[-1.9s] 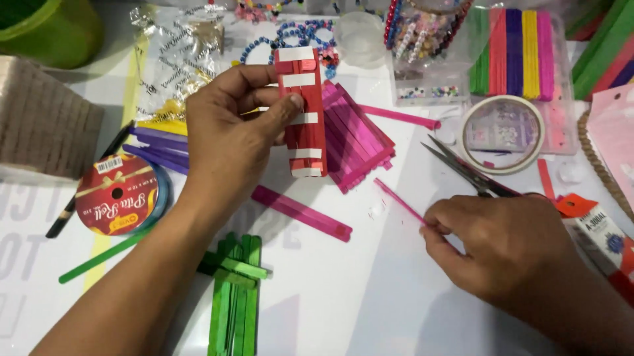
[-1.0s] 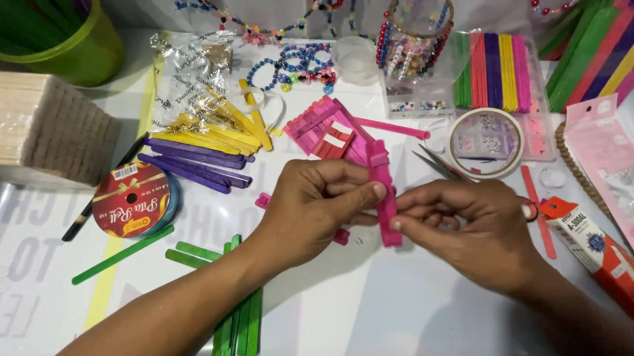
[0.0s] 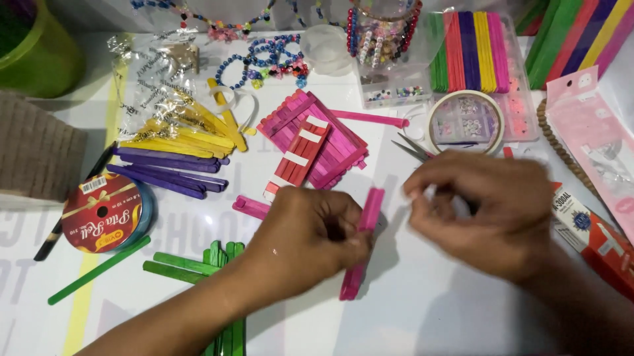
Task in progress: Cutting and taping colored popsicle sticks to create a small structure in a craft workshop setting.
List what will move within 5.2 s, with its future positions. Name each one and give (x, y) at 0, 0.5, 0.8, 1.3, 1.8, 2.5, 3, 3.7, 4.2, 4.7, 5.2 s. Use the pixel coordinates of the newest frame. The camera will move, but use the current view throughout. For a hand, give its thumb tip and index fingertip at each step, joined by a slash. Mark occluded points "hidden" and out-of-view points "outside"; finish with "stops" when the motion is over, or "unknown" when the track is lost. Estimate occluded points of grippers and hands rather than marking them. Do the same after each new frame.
bunch of pink popsicle sticks: (362, 244) (307, 145) (293, 135) (316, 154) (322, 160) (319, 170) (320, 174) (286, 137) (274, 123) (254, 108) (290, 143)
pink popsicle stick: (253, 208) (253, 208) (253, 208) (253, 208) (253, 208) (253, 208) (253, 208) (253, 208) (253, 208) (253, 208) (309, 210)
left hand: (361, 238)/(354, 244) (309, 135)/(297, 151) (294, 126)/(293, 133) (317, 148)/(306, 164) (328, 155)/(304, 183) (330, 157)/(300, 191) (332, 163)/(306, 192) (295, 125)/(278, 148) (283, 114)/(269, 136) (256, 96)/(250, 120) (299, 133)/(292, 138)
right hand: (416, 185)/(407, 193) (404, 191)/(391, 188) (387, 191)/(390, 190) (335, 199)/(336, 189) (351, 189)/(352, 189) (340, 208)/(342, 206) (345, 211)/(346, 214) (393, 192)/(403, 201) (383, 193)/(388, 199) (309, 251)/(312, 216) (356, 218)/(354, 209)

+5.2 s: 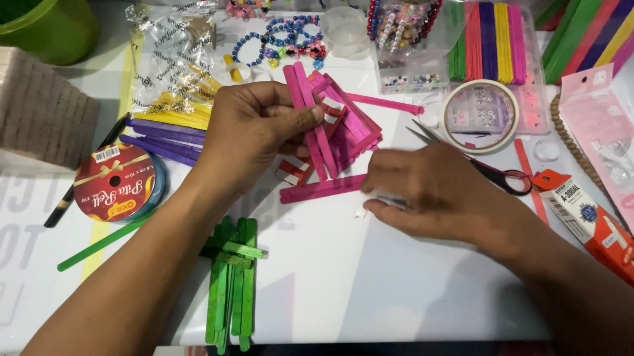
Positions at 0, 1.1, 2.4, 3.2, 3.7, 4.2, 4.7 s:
bunch of pink popsicle sticks: (311, 121) (349, 191) (364, 181) (345, 147) (338, 143) (351, 148) (350, 149)
pink popsicle stick: (327, 188) (388, 196) (344, 178) (320, 158) (316, 156) (328, 160) (327, 163)
left hand: (321, 111)/(313, 116) (380, 190)/(383, 180) (377, 177)/(372, 165) (353, 139)/(348, 130) (344, 133)/(339, 124) (357, 146)/(345, 133) (355, 146)/(340, 135)
right hand: (369, 200)/(368, 192) (412, 182)/(408, 170) (421, 124)/(424, 135) (383, 160)/(385, 156) (353, 193)/(354, 193) (356, 206)/(360, 207) (365, 208)/(365, 212)

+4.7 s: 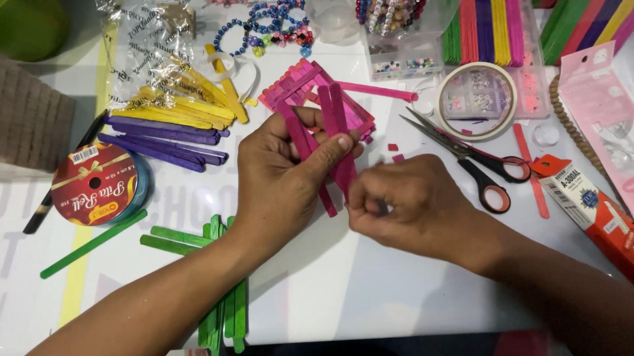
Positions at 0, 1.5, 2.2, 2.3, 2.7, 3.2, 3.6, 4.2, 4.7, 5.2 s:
red popsicle stick panel with white tape: (316, 109) (316, 109) (316, 109) (316, 109) (316, 109) (316, 109) (316, 109) (314, 119) (381, 133) (434, 130)
bunch of pink popsicle sticks: (340, 140) (367, 177) (378, 198) (383, 200) (384, 180) (388, 193) (380, 210) (377, 223) stops
pink popsicle stick: (308, 158) (332, 175) (348, 197) (349, 201) (367, 153) (350, 171) (336, 187) (350, 220) stops
left hand: (345, 137)/(329, 127) (378, 182)/(370, 114) (390, 220)/(392, 141) (387, 212)/(401, 168) (373, 166)/(377, 175) (372, 167)/(364, 180) (350, 176)/(328, 173) (321, 157)/(295, 136) (346, 143)/(338, 160) (349, 200)/(324, 191)
right hand: (358, 202)/(358, 206) (387, 155)/(388, 134) (371, 173)/(375, 168) (372, 171)/(379, 169) (378, 145)/(385, 140) (379, 162)/(383, 159) (367, 175)/(376, 181) (372, 191)/(384, 188) (399, 147)/(398, 96) (457, 115)/(448, 80)

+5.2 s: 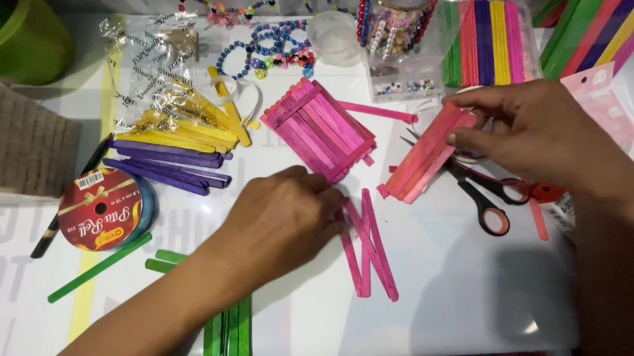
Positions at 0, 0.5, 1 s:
red popsicle stick panel with white tape: (430, 151) (416, 152) (416, 148)
bunch of pink popsicle sticks: (376, 244) (376, 244) (360, 244)
pink popsicle stick: (350, 247) (344, 246) (328, 244)
left hand: (347, 222)/(322, 213) (347, 232)/(317, 210) (334, 243)/(311, 230)
right hand: (453, 139)/(444, 102) (442, 125)/(456, 76) (360, 250)/(351, 211)

